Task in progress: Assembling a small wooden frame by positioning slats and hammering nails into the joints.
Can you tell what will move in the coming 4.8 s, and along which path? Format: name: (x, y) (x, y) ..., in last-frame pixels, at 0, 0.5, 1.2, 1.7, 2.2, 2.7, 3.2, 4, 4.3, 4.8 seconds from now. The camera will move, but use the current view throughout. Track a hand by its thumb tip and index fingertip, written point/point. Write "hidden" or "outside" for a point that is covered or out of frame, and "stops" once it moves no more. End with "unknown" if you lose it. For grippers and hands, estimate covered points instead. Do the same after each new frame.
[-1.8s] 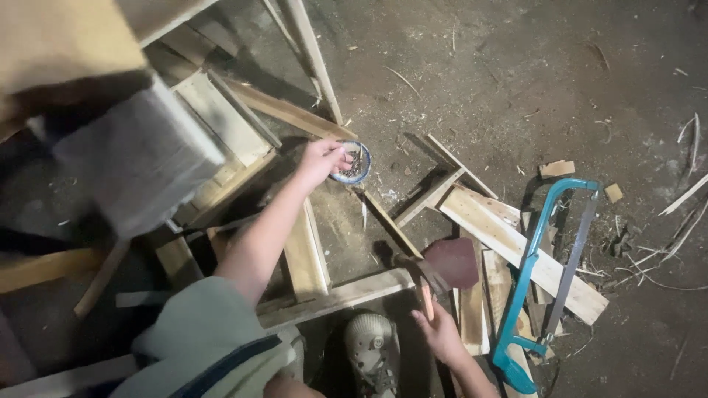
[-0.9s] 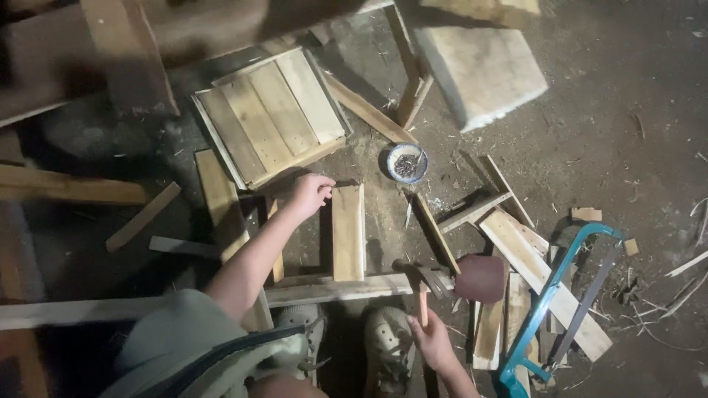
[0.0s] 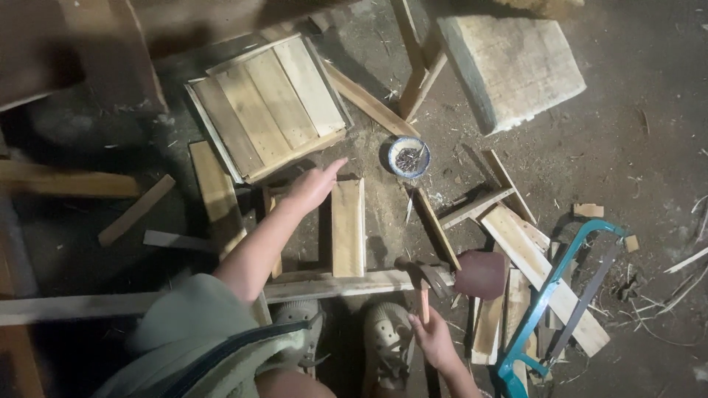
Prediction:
claw hammer: (425, 307) (425, 307) (427, 306) (423, 306) (423, 307) (424, 306) (424, 304) (374, 222) (373, 219) (368, 219)
left hand: (330, 179)/(343, 157) (330, 186)/(340, 152) (334, 184)/(340, 151) (336, 186)/(340, 182) (330, 184)/(332, 177) (332, 183)/(332, 177) (333, 184)/(335, 181) (336, 184)/(338, 182) (336, 185)/(336, 187) (338, 188)/(337, 190)
right hand: (409, 317)/(412, 321) (410, 316)/(413, 320) (410, 315)/(413, 317) (407, 315)/(410, 315) (408, 316)/(410, 319) (409, 315)/(412, 317) (409, 312)/(411, 315) (364, 220)/(367, 229) (363, 215)/(366, 227) (357, 218)/(364, 233)

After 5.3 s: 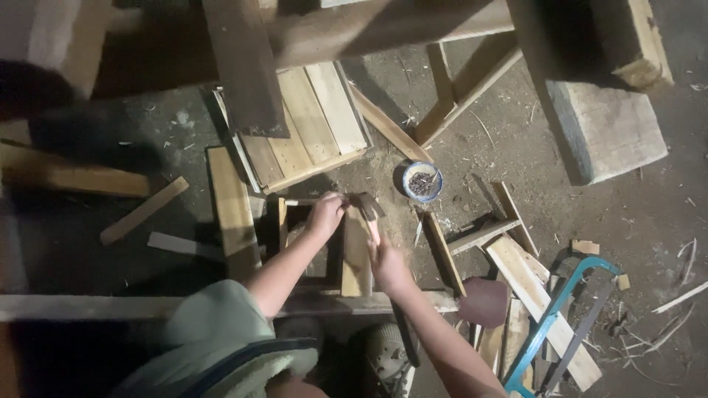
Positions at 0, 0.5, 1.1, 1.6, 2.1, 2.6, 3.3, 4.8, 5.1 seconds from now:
claw hammer: (377, 243) (384, 242) (377, 243) (374, 245) (379, 241) (394, 250) (379, 242) (388, 250) (377, 242)
left hand: (345, 207)/(345, 207) (347, 207)/(344, 209) (345, 207)/(344, 206) (343, 211)/(342, 207) (344, 209)/(345, 203) (329, 213)/(336, 190) (327, 202)/(331, 200) stops
right hand: (369, 242)/(371, 249) (373, 241)/(378, 249) (369, 245)/(376, 254) (365, 248)/(373, 259) (369, 243)/(376, 254) (385, 250)/(387, 256) (368, 242)/(375, 248) (378, 255)/(384, 260) (367, 244)/(375, 258)

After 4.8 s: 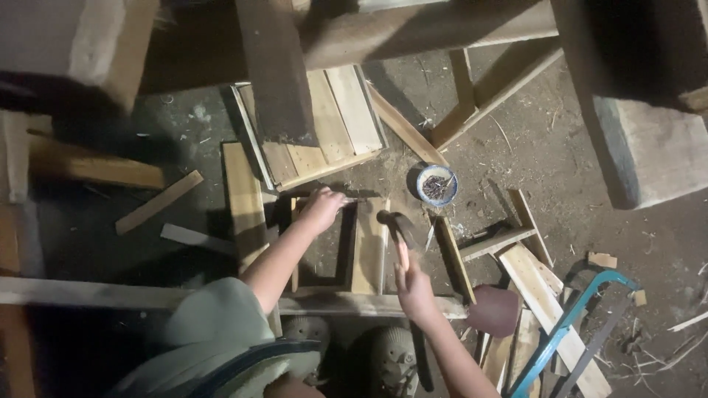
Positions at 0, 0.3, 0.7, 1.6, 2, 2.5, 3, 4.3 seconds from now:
claw hammer: (404, 260) (391, 249) (390, 242) (406, 260) (407, 260) (395, 252) (392, 247) (395, 234)
left hand: (340, 204)/(341, 204) (340, 206)/(342, 202) (342, 205)/(344, 203) (359, 246)/(358, 249) (358, 245)/(357, 249) (360, 245)/(358, 244) (358, 246)/(359, 248) (360, 245)/(359, 251)
right hand: (393, 265)/(398, 269) (381, 251)/(388, 266) (383, 246)/(388, 257) (399, 262)/(397, 266) (399, 262)/(399, 272) (385, 254)/(388, 262) (383, 251)/(389, 271) (389, 234)/(391, 247)

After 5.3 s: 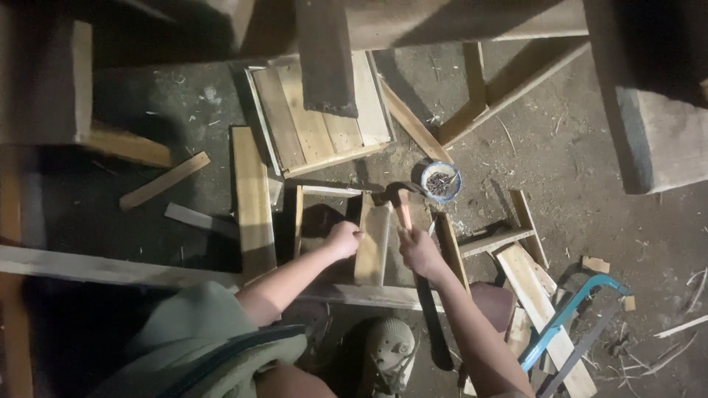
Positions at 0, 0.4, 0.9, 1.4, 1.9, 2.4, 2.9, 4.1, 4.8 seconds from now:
claw hammer: (408, 228) (397, 223) (393, 222) (390, 222) (387, 221) (414, 231) (393, 228) (407, 229) (396, 230)
right hand: (402, 230)/(402, 238) (389, 224)/(389, 236) (400, 219)/(392, 229) (382, 224)/(389, 234) (393, 218)/(387, 231) (407, 227)/(406, 244) (384, 228)/(389, 240) (403, 229)/(397, 239) (388, 230)/(386, 248)

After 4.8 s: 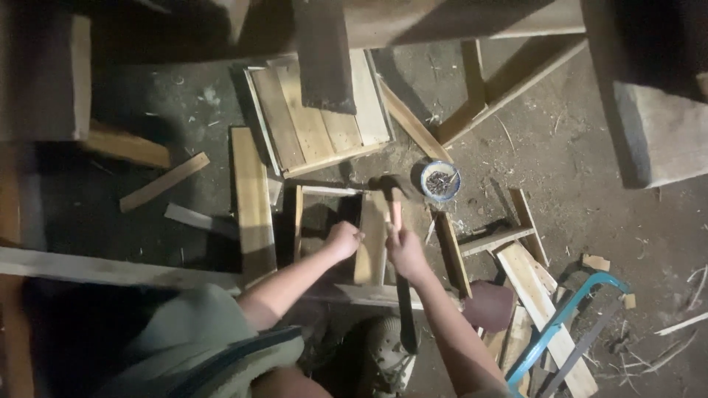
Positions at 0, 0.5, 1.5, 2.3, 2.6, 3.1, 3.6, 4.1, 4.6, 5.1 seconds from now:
claw hammer: (397, 227) (393, 230) (405, 232) (423, 256) (421, 258) (419, 258) stops
left hand: (364, 238)/(362, 239) (366, 236)/(361, 237) (363, 236)/(359, 236) (364, 236)/(364, 240) (366, 220)/(360, 212) (364, 205)/(352, 194) (372, 208)/(363, 186) (371, 204)/(355, 181) (365, 201)/(345, 174) (366, 200)/(339, 164)
right hand: (389, 227)/(387, 245) (388, 234)/(385, 245) (397, 233)/(395, 245) (415, 254)/(412, 267) (412, 257)/(410, 270) (410, 257)/(408, 272) (410, 260)/(408, 274) (410, 263)/(409, 276) stops

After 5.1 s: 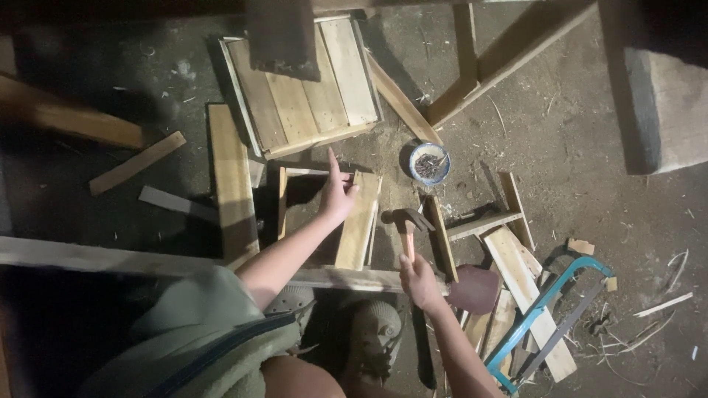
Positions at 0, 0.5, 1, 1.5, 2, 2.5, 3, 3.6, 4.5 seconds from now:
claw hammer: (409, 251) (407, 252) (406, 246) (406, 251) (407, 251) (406, 251) (411, 248) (407, 246) (430, 255)
short wide wooden slat: (358, 221) (360, 223) (361, 223) (360, 223) (356, 221) (356, 221) (356, 221) (357, 220) (437, 283)
small metal nail: hidden hidden hidden (353, 181) (349, 178) (348, 176) (349, 176) (351, 176) (413, 258)
left hand: (356, 187)/(328, 149) (356, 190)/(322, 161) (356, 191)/(338, 174) (361, 189)/(349, 175) (356, 188)/(345, 175) (359, 187)/(350, 175) (363, 186)/(349, 172) (363, 187)/(352, 177) (415, 277)/(419, 253)
right hand: (402, 255)/(401, 267) (401, 257)/(402, 271) (398, 248)/(399, 263) (400, 254)/(399, 269) (400, 254)/(400, 270) (399, 254)/(398, 269) (405, 251)/(404, 264) (404, 255)/(415, 259) (420, 287)/(422, 276)

